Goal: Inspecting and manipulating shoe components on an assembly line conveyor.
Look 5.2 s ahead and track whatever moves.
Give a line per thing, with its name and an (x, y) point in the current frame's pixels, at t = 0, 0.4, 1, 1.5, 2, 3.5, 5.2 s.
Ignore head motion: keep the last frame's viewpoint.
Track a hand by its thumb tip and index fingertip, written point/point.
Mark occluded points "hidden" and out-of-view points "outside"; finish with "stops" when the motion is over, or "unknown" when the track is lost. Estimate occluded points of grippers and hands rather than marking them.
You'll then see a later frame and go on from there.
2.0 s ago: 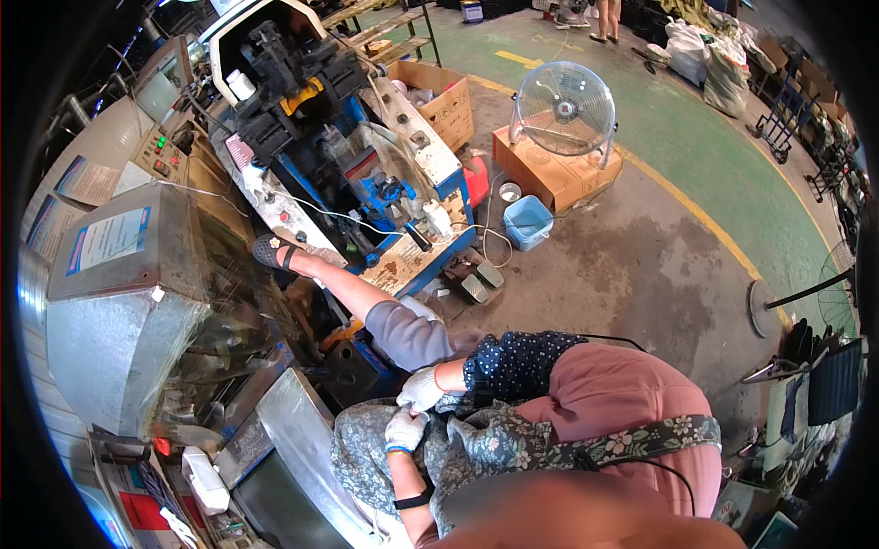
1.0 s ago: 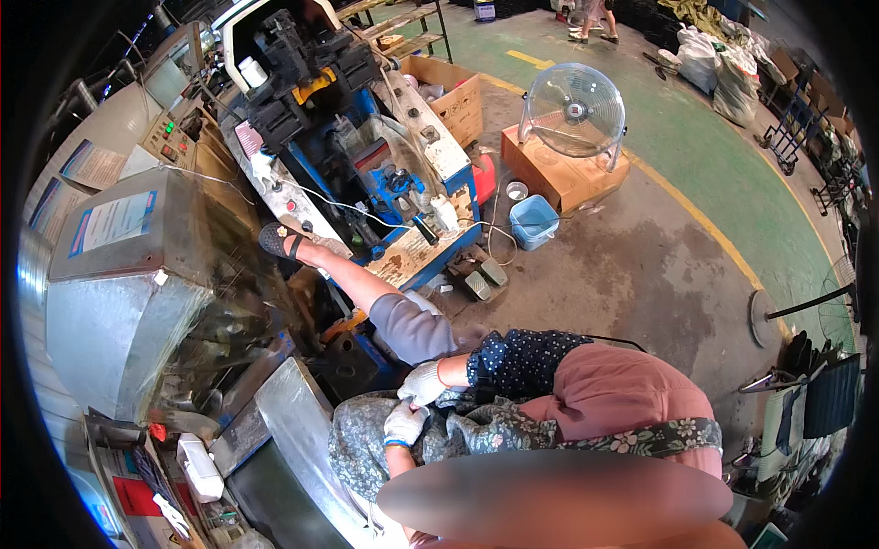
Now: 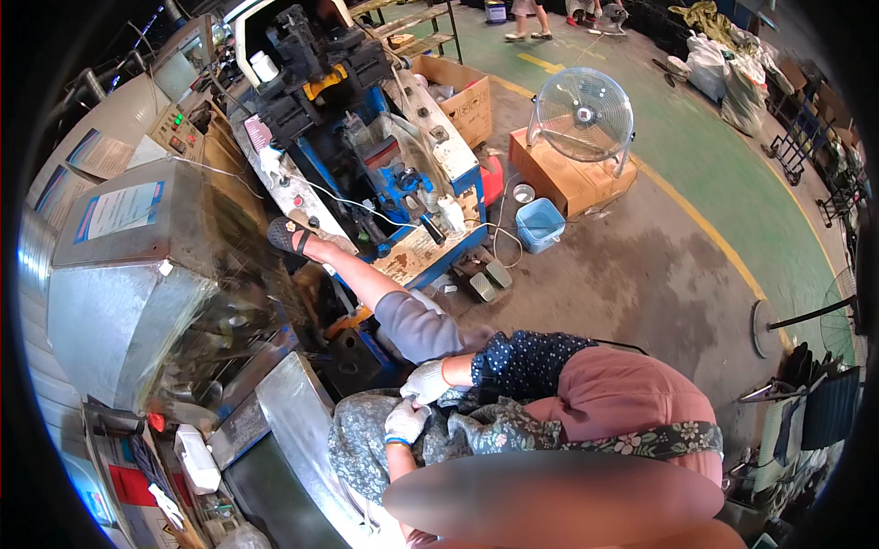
black shoe upper on last with white insole: hidden hidden hidden hidden outside outside (468, 496)
left hand: (426, 409)/(418, 405) (425, 407)/(417, 402) (427, 406)/(416, 402) (430, 407)/(417, 405) (427, 400)/(416, 397) outside (368, 439)/(375, 426)
right hand: (418, 409)/(411, 401) (418, 409)/(409, 400) (419, 408)/(410, 399) (419, 406)/(411, 399) (418, 403)/(410, 397) (437, 423)/(440, 416) (423, 472)/(389, 456)

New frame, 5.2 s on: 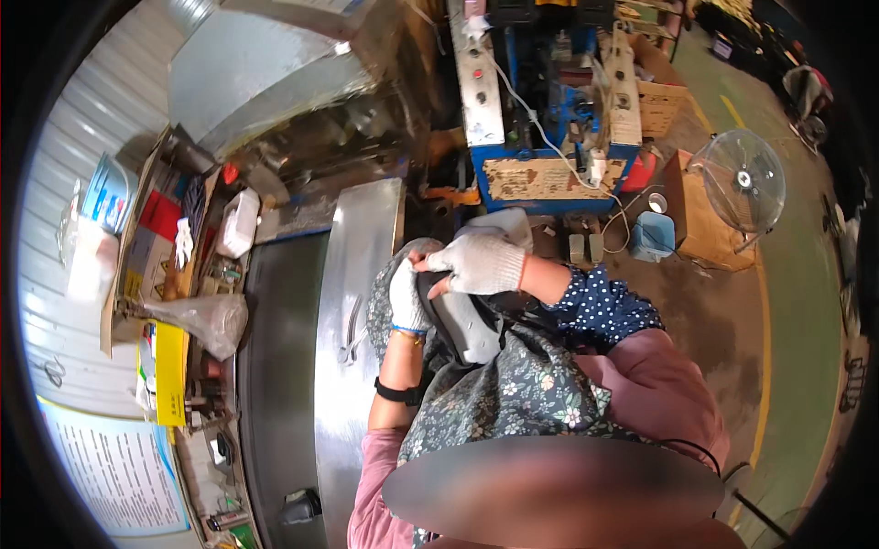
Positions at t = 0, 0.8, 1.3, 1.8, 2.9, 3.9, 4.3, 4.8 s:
black shoe upper on last with white insole: (460, 321) (430, 306) (425, 284) (413, 290) (426, 297) (482, 263) (448, 247) hidden
left hand: (409, 257)/(422, 251) (409, 283)/(398, 272) (377, 267)/(393, 252) (405, 298)/(400, 295) (413, 266)/(422, 251) (500, 299)/(496, 257) (388, 323)/(388, 317) (385, 365)/(386, 361)
right hand: (436, 296)/(420, 267) (432, 296)/(444, 304) (440, 291)/(446, 286) (424, 291)/(434, 267) (418, 258)/(411, 266) (498, 228)/(481, 256) (518, 216)/(488, 225) (382, 286)/(372, 279)

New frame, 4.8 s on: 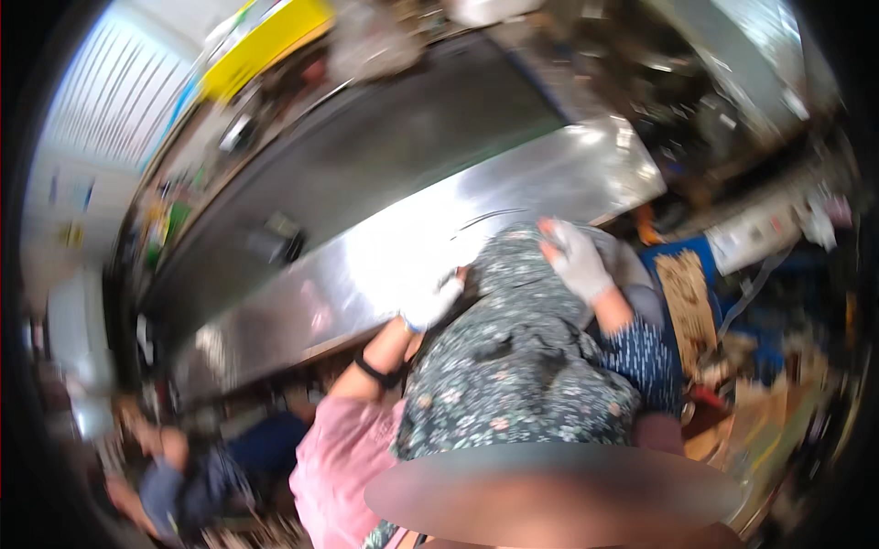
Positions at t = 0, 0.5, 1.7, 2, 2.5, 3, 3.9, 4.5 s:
black shoe upper on last with white insole: (277, 240) (277, 216) (602, 359) (611, 357) (593, 345) (598, 341) (584, 300) (596, 331)
left hand: (459, 284)/(463, 279) (325, 205)/(310, 191) (616, 249)/(623, 261) (624, 267)/(631, 259) (598, 289)/(605, 270) (603, 278)/(606, 261) (553, 284)/(544, 271) (619, 264)/(616, 259)
right hand: (545, 247)/(545, 227) (527, 306)/(522, 297) (622, 294)/(628, 274) (622, 304)/(638, 278) (605, 309)/(590, 314) (593, 319)/(606, 302) (580, 291)/(604, 278) (638, 265)/(615, 249)

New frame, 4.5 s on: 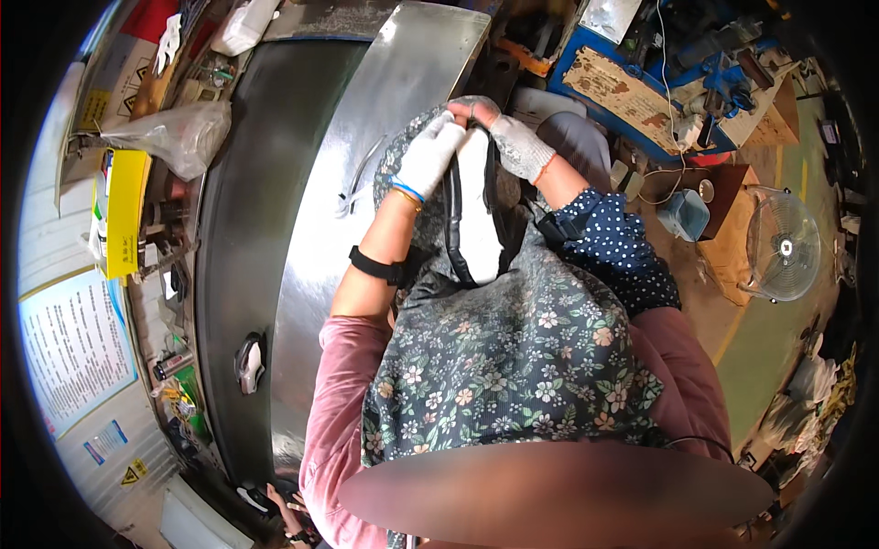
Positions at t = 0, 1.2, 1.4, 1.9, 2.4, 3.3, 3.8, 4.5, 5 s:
black shoe upper on last with white insole: (475, 203) (474, 208) (474, 207) (477, 206) (550, 246) hidden hidden hidden hidden
black shoe upper on last with white insole: (250, 362) (250, 362) (250, 362) (250, 362) (250, 362) (250, 362) (244, 355) (240, 322) hidden
left hand: (459, 123)/(464, 119) (465, 121)/(472, 115) (460, 122)/(466, 114) (476, 122)/(477, 121) (408, 166)/(384, 149) (418, 166)/(396, 152) (260, 322)/(262, 333) (266, 339)/(260, 328) (406, 210)/(457, 184)
right hand: (481, 107)/(452, 113) (470, 124)/(458, 109) (488, 173)/(497, 147) (533, 141)/(503, 159) (623, 227)/(583, 212) (458, 245)/(449, 240) (451, 239)/(441, 238) (443, 232)/(433, 229) (541, 150)/(547, 100)

